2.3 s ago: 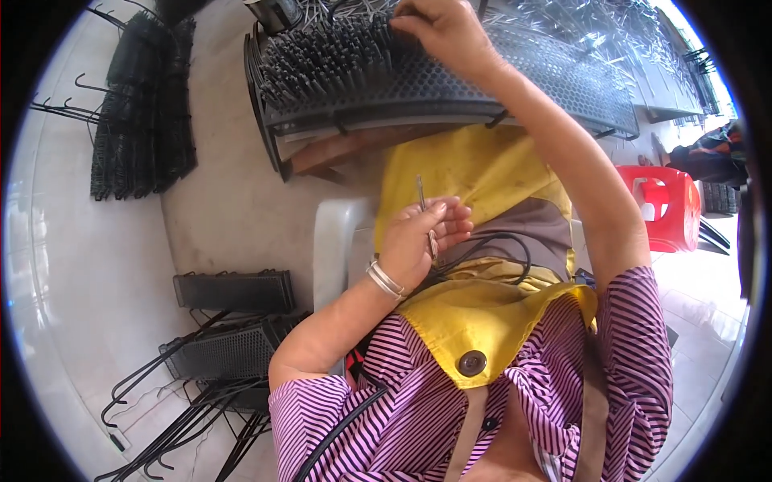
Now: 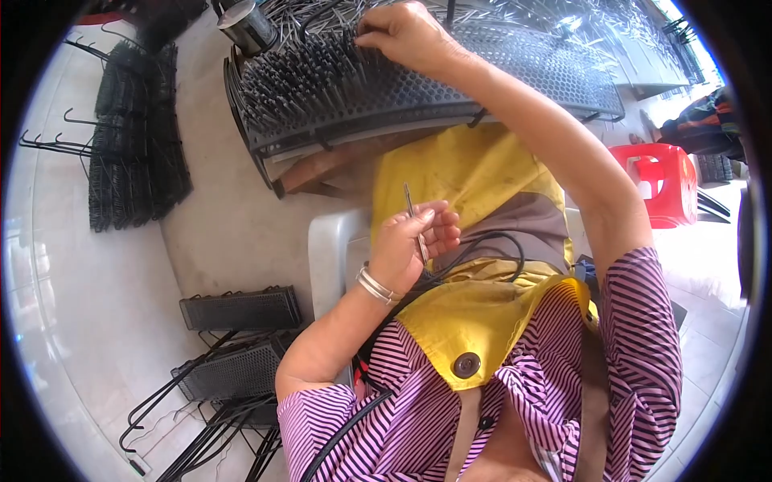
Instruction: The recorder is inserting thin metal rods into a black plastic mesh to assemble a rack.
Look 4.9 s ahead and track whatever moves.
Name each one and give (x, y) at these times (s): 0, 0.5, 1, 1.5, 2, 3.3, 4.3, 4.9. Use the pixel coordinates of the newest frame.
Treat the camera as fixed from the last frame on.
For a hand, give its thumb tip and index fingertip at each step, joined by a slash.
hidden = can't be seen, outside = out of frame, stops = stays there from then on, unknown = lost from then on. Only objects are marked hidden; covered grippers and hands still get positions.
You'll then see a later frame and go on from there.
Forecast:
thin metal rod: (415, 223) (416, 219) (411, 207) (416, 165) (370, 18) hidden hidden hidden
left hand: (426, 212)/(443, 206) (424, 205)/(446, 200) (413, 191)/(444, 185) (432, 204)/(439, 194) (423, 210)/(432, 198) (597, 44)/(584, 45) (508, 5)/outside (440, 11)/outside
right hand: (359, 39)/(364, 30) (390, 8)/(394, 3) (375, 58)/(393, 46) (416, 117)/(423, 102) (376, 16)/(394, 14) (544, 212)/(557, 211) (580, 214)/(588, 198) (564, 216)/(572, 210)

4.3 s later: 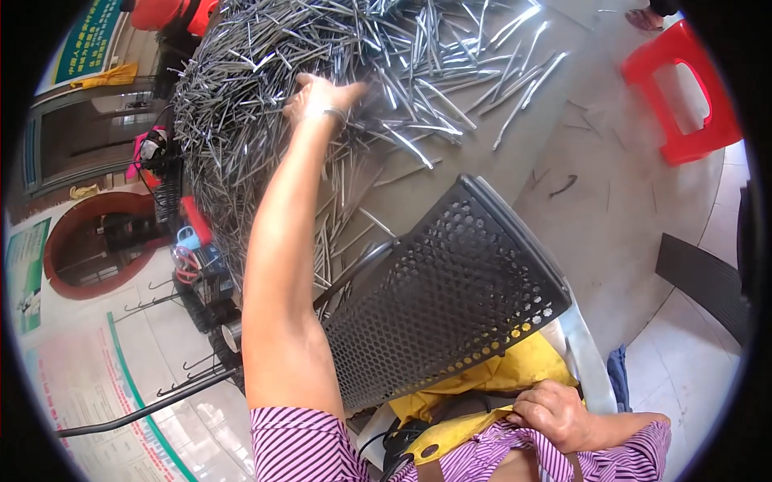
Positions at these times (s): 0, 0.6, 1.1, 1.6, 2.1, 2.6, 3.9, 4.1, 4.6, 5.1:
bundle of thin metal rods: hidden hidden hidden (296, 195) (263, 185) (175, 221) (409, 436) (420, 431) (413, 424) (389, 419)
thin metal rod: hidden hidden hidden hidden hidden hidden hidden hidden (410, 417) (308, 376)
left hand: (358, 88)/(293, 81) (320, 180)/(293, 154) (310, 244)/(285, 213) (289, 222)/(284, 213) (254, 209)/(249, 199) (151, 195)/(154, 203) (431, 434)/(434, 421) (439, 431)/(442, 413) (428, 432)/(427, 420) (395, 418)/(391, 410)
right hand: (512, 421)/(519, 409) (501, 418)/(513, 408) (493, 420)/(511, 407) (493, 415)/(511, 401) (485, 434)/(509, 411) (489, 393)/(511, 376) (361, 425)/(354, 416) (377, 418)/(370, 410) (391, 409)/(395, 402) (289, 371)/(295, 370)

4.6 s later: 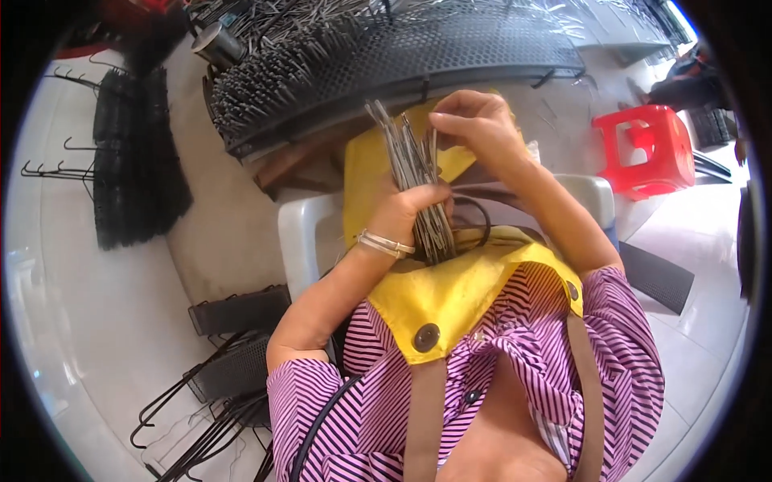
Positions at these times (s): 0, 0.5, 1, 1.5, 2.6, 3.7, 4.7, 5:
bundle of thin metal rods: (416, 183) (371, 183) (367, 184) (378, 180) (371, 177) (378, 181) (385, 185) (386, 181)
thin metal rod: (433, 152) (351, 42) hidden hidden hidden hidden hidden hidden
left hand: (443, 190)/(439, 179) (392, 170)/(386, 163) (389, 170)/(382, 163) (404, 176)/(400, 161) (397, 170)/(392, 160) (401, 172)/(396, 164) (408, 177)/(407, 158) (409, 179)/(407, 160)
right hand: (433, 113)/(432, 116) (372, 5)/(377, 9) (315, 37)/(321, 31) (362, 108)/(365, 110) (344, 110)/(351, 105) (345, 103)/(358, 102) (367, 10)/(366, 11) (334, 32)/(345, 28)

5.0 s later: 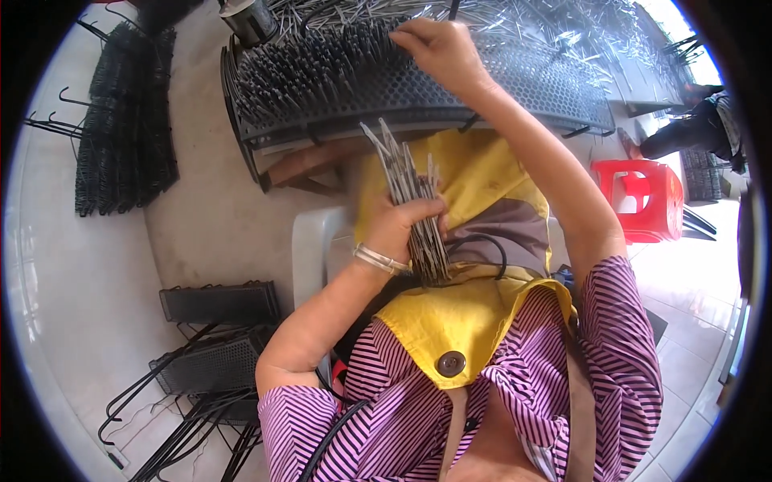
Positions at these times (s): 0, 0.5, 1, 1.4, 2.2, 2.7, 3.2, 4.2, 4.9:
bundle of thin metal rods: (413, 202) (411, 206) (414, 206) (416, 208) (425, 211) stops
few thin metal rods: hidden hidden hidden hidden (440, 97) (412, 39) hidden hidden hidden
left hand: (438, 206)/(436, 185) (438, 205)/(437, 181) (438, 207)/(439, 193) (441, 210)/(442, 198) (452, 215)/(447, 200) stops
right hand: (394, 35)/(403, 34) (388, 36)/(398, 36) (383, 41)/(396, 41) (394, 36)/(405, 41) (455, 49)/(449, 58) (416, 23)/(416, 32) (401, 22)/(419, 25) (382, 40)/(388, 36) (408, 119)/(407, 117)

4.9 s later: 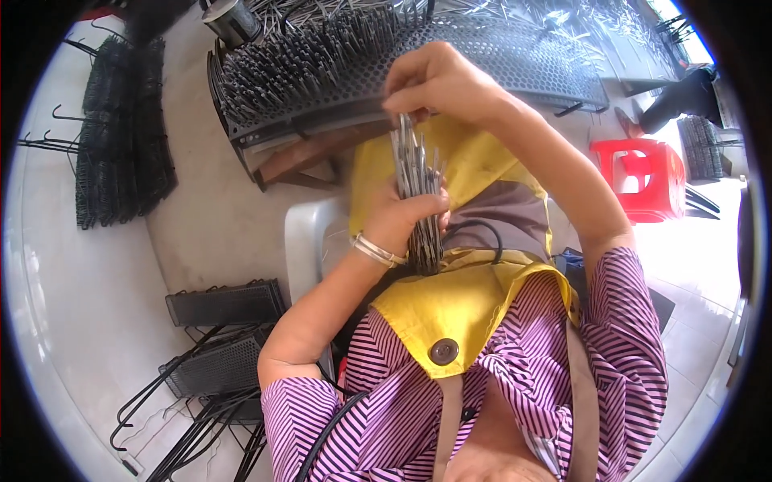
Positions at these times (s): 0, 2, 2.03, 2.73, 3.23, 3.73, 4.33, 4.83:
bundle of thin metal rods: (419, 195) (419, 201) (419, 202) (417, 204) (416, 203) (415, 202) (415, 199) (394, 213)
left hand: (445, 200)/(438, 184) (446, 204)/(444, 189) (445, 203)/(443, 189) (440, 199)/(435, 183) (439, 197)/(434, 181) (438, 196)/(433, 180) (436, 193)/(432, 178) (410, 203)/(408, 176)
right hand: (390, 105)/(390, 103) (402, 145)/(403, 146) (403, 135)/(405, 138) (425, 8)/(423, 19) (371, 37)/(387, 31) (377, 45)/(380, 38) (377, 44)/(383, 40) (349, 92)/(364, 73)

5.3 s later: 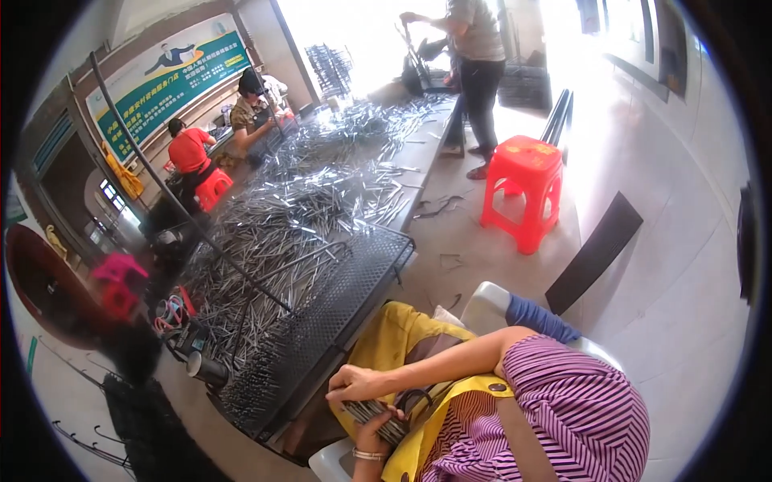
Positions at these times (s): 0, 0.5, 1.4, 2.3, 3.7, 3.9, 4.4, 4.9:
bundle of thin metal rods: (375, 419) (355, 418) (319, 427) (344, 417) (337, 427) (339, 427) stops
left hand: (388, 413)/(383, 404) (362, 409)/(370, 411) (316, 412)/(317, 411) (357, 407)/(352, 402) (344, 416)/(342, 413) (345, 415)/(343, 413) (350, 412)/(343, 404) (354, 413)/(352, 409)
right hand: (328, 399)/(335, 401) (357, 365)/(360, 370) (371, 369)/(371, 368) (346, 390)/(349, 391) (273, 360)/(271, 352) (278, 362)/(277, 354) (329, 409)/(332, 404) (343, 388)/(351, 386)

